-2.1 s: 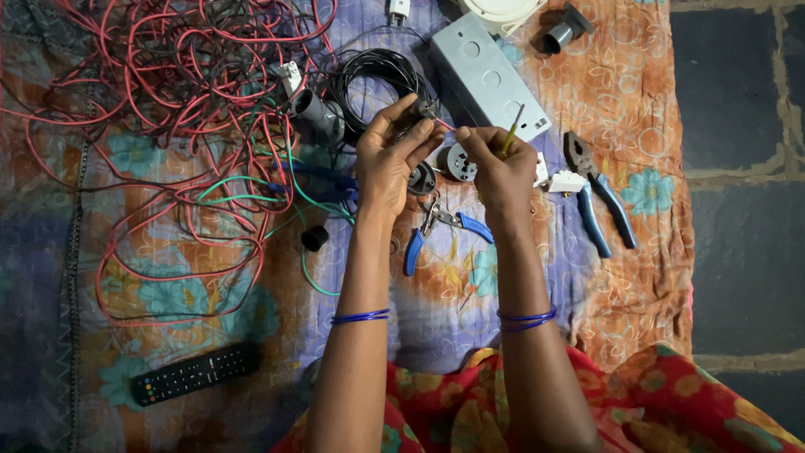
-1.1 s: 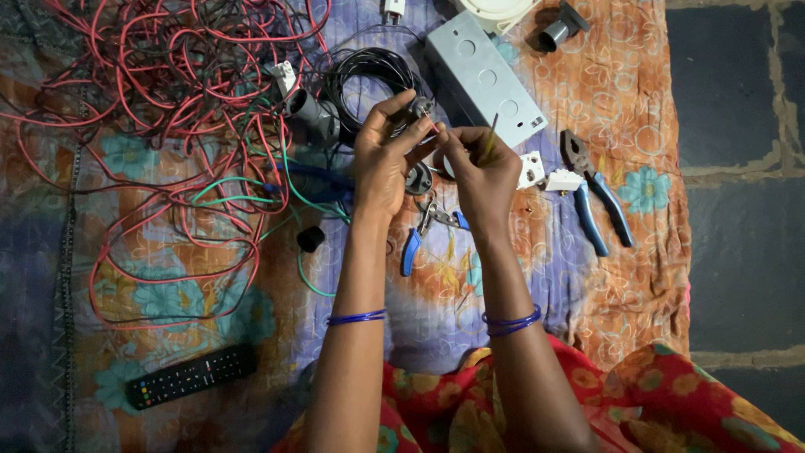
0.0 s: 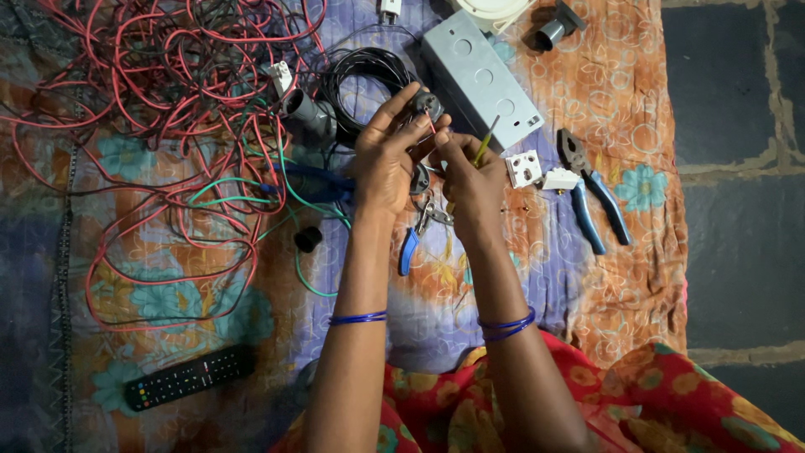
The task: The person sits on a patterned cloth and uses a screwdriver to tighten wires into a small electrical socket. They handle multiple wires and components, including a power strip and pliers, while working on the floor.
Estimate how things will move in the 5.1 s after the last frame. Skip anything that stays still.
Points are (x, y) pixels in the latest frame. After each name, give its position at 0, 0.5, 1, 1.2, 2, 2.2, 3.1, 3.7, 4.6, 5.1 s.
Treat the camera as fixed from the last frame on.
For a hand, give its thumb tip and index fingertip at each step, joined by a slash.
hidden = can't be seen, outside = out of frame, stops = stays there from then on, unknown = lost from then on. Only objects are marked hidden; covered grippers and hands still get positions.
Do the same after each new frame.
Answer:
small black socket with short red wire: (426, 107) (423, 108) (432, 113) (442, 117) (454, 131) (458, 132) (465, 135) (473, 133) (483, 128) (486, 127)
yellow screwdriver: (484, 145) (481, 144) (564, 199) (559, 240) (540, 255) stops
left hand: (422, 121)/(416, 87) (421, 122)/(415, 88) (429, 124)/(427, 96) (438, 128)/(438, 100) (452, 139)/(452, 114) (455, 140)/(456, 116) (461, 143)/(462, 117) (471, 143)/(474, 117) (487, 142)/(488, 112) (489, 141)/(492, 109)
right hand: (446, 134)/(439, 147) (448, 133)/(437, 149) (547, 169)/(540, 169) (547, 209)/(544, 208) (514, 205)/(525, 197) (521, 204)/(527, 198) (504, 182)/(507, 180) (503, 144)/(497, 138) (500, 142)/(501, 132) (502, 140)/(502, 130)

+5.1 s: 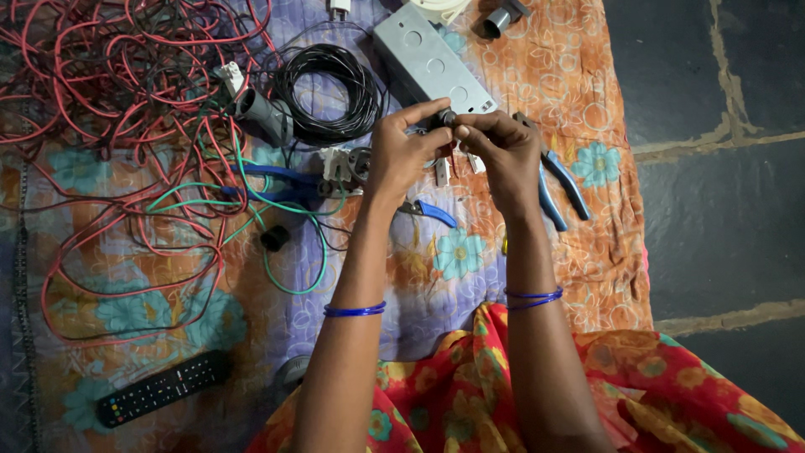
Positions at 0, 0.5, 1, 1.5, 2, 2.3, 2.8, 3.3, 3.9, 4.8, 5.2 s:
right hand: (462, 131)/(461, 121) (461, 128)/(460, 120) (458, 127)/(459, 122) (457, 120)/(462, 120) (456, 115)/(469, 123) (458, 113)/(464, 117) (460, 115)/(464, 110) (456, 109)/(467, 116) (476, 98)/(467, 119) (460, 105)/(464, 116) (455, 115)/(460, 106)

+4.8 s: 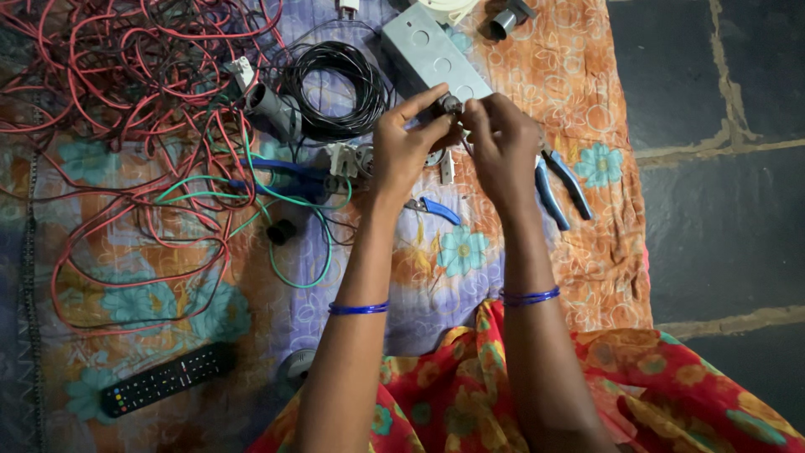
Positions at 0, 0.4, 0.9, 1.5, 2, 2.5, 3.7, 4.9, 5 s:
small black socket with short red wire: (449, 104) (450, 103) (446, 115) (440, 115) (434, 115) stops
yellow screwdriver: (509, 242) (509, 242) (512, 238) (513, 235) (540, 126) (515, 112) (500, 101) (486, 99) (483, 100)
left hand: (450, 119)/(449, 88) (453, 118)/(452, 87) (449, 126)/(446, 97) (440, 124)/(438, 98) (435, 126)/(433, 100) stops
right hand: (468, 104)/(471, 115) (463, 114)/(468, 105) (470, 114)/(478, 122) (491, 197)/(483, 209) (558, 138)/(559, 130) (515, 114)/(545, 86) (500, 100)/(523, 80) (506, 81)/(506, 55) (502, 82)/(505, 56)

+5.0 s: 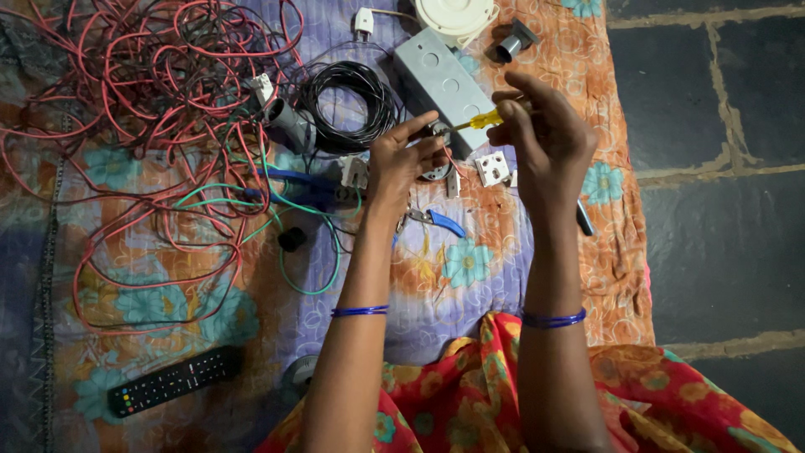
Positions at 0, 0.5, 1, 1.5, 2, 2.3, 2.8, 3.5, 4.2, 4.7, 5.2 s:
small black socket with short red wire: (439, 130) (437, 129) (438, 128) (436, 129) (437, 129) (434, 129) (429, 129) (428, 127) (428, 126) (423, 121) (420, 119)
left hand: (438, 140)/(435, 115) (437, 142)/(433, 116) (438, 141)/(435, 115) (437, 141)/(434, 114) (435, 141)/(433, 113) (435, 140)/(432, 113) (430, 139)/(426, 114) (429, 139)/(424, 111) (430, 138)/(423, 111) (426, 133)/(416, 108) (426, 132)/(413, 106)
right hand: (507, 102)/(510, 78) (523, 107)/(515, 76) (506, 101)/(525, 99) (519, 105)/(512, 78) (507, 98)/(520, 102) (508, 94)/(519, 88) (505, 114)/(507, 77) (497, 101)/(520, 115) (505, 92)/(524, 123) (521, 91)/(530, 127) (528, 94)/(536, 134)

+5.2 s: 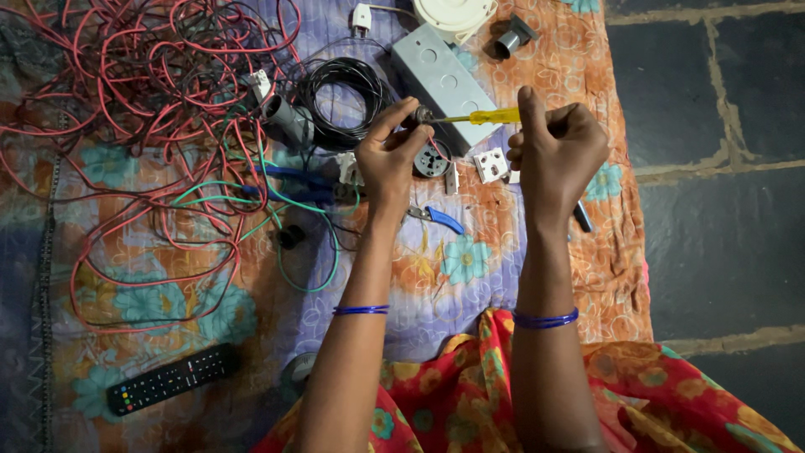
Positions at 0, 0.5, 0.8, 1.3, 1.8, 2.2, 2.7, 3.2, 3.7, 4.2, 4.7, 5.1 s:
small black socket with short red wire: (420, 116) (413, 112) (408, 112) (408, 111) (396, 108) (388, 100) (398, 99) stops
yellow screwdriver: (488, 117) (483, 121) (478, 122) (478, 126) (459, 136) (447, 131) (456, 124) (458, 125) (457, 124) (456, 124) (458, 125) (486, 119)
left hand: (426, 129)/(413, 102) (420, 126)/(405, 102) (415, 126)/(399, 102) (414, 125)/(401, 101) (400, 122)/(388, 101) (392, 113)/(381, 87) (403, 112)/(394, 81) (405, 112)/(398, 81) (405, 112)/(401, 82) (408, 113)/(400, 81) stops
right hand: (530, 90)/(538, 130) (527, 100)/(534, 139) (519, 103)/(526, 142) (521, 114)/(511, 143) (495, 130)/(491, 155) (458, 133)/(458, 127) (468, 127)/(468, 121) (469, 130)/(470, 123) (468, 129)/(470, 122) (468, 126)/(470, 126) (479, 122)/(471, 128) (496, 125)/(499, 118)

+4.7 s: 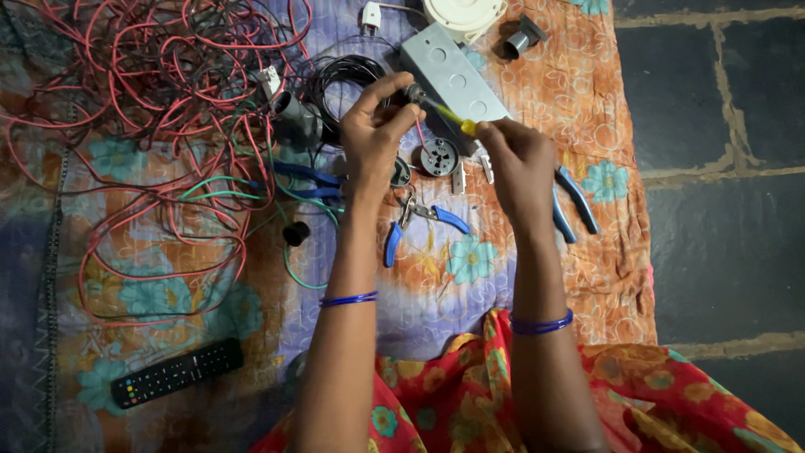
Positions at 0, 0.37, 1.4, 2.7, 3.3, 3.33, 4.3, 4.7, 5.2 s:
small black socket with short red wire: (414, 94) (413, 98) (426, 114) (401, 102) (411, 103) (411, 103) (406, 99) (407, 98) (424, 107)
yellow screwdriver: (467, 126) (494, 121) (470, 98) (473, 115) stops
left hand: (416, 109)/(408, 77) (420, 109)/(409, 83) (419, 119)/(424, 101) (406, 108)/(391, 96) (410, 109)/(399, 95) (410, 109)/(399, 95) (409, 108)/(398, 95) (410, 105)/(398, 93) (421, 113)/(416, 96)
right hand: (488, 124)/(480, 129) (505, 127)/(508, 120) (436, 124)/(441, 118) (449, 144)/(440, 130) (458, 142)/(454, 127) (458, 142)/(454, 128) (460, 139)/(456, 125) (457, 144)/(457, 126) (476, 132)/(472, 122)

